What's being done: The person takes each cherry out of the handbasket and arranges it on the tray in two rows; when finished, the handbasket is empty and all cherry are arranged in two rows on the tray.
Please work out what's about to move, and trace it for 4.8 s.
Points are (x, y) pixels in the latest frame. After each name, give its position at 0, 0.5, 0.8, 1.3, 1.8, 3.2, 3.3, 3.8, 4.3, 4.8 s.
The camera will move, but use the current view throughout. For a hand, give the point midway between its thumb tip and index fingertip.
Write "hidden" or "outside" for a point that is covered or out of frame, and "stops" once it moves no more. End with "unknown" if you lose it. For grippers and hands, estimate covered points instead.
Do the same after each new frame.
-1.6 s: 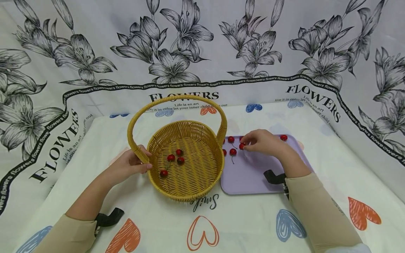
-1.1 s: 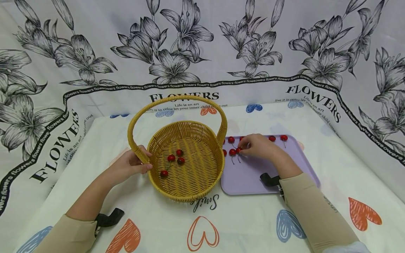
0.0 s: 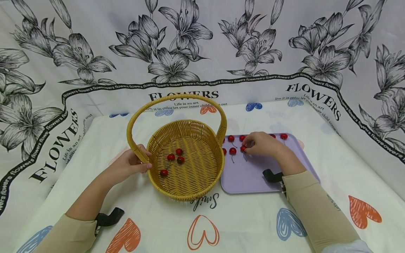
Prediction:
red cherry: (180, 160) (180, 160) (180, 160) (180, 160) (180, 160) (210, 154) (218, 151) (245, 136) (253, 144) (255, 147)
right hand: (241, 150) (242, 140) (239, 134) (214, 148) (180, 165) (202, 158) (209, 154) (240, 138) (249, 145) (251, 148)

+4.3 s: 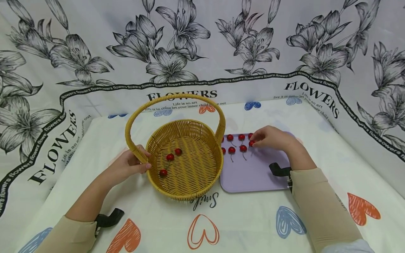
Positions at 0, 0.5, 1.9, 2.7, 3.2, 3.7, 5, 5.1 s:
red cherry: (178, 151) (178, 151) (178, 151) (178, 151) hidden hidden (228, 139) (234, 136)
right hand: (247, 144) (250, 147) (218, 143) (166, 136) (172, 152) (175, 150) (225, 140) (230, 138)

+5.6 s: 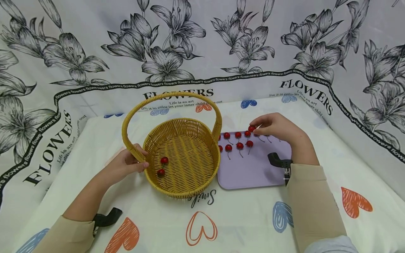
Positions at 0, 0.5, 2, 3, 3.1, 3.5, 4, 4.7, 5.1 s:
red cherry: (252, 129) (259, 139) (259, 143) stops
red cherry: (161, 172) (161, 172) (161, 172) (161, 172) (161, 172) hidden hidden (200, 152) (224, 136)
right hand: (248, 129) (255, 139) (243, 129) (182, 156) (174, 162) (155, 178) (159, 180) (194, 157) (219, 139)

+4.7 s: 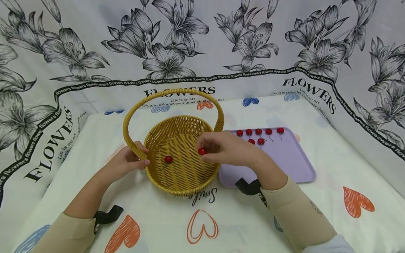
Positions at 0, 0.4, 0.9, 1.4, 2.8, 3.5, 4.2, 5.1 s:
red cherry: (202, 151) (226, 135) (259, 133) (271, 139) stops
right hand: (195, 156) (221, 138) (256, 135) (268, 140) (258, 126) (200, 143) (163, 161) (167, 166)

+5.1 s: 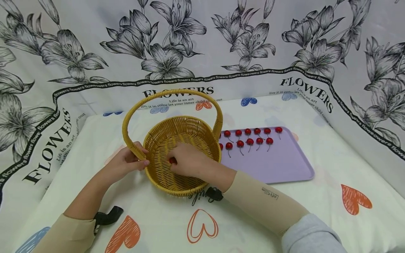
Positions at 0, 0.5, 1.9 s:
red cherry: (172, 160) (194, 150) (280, 132)
right hand: (166, 166) (188, 152) (277, 132)

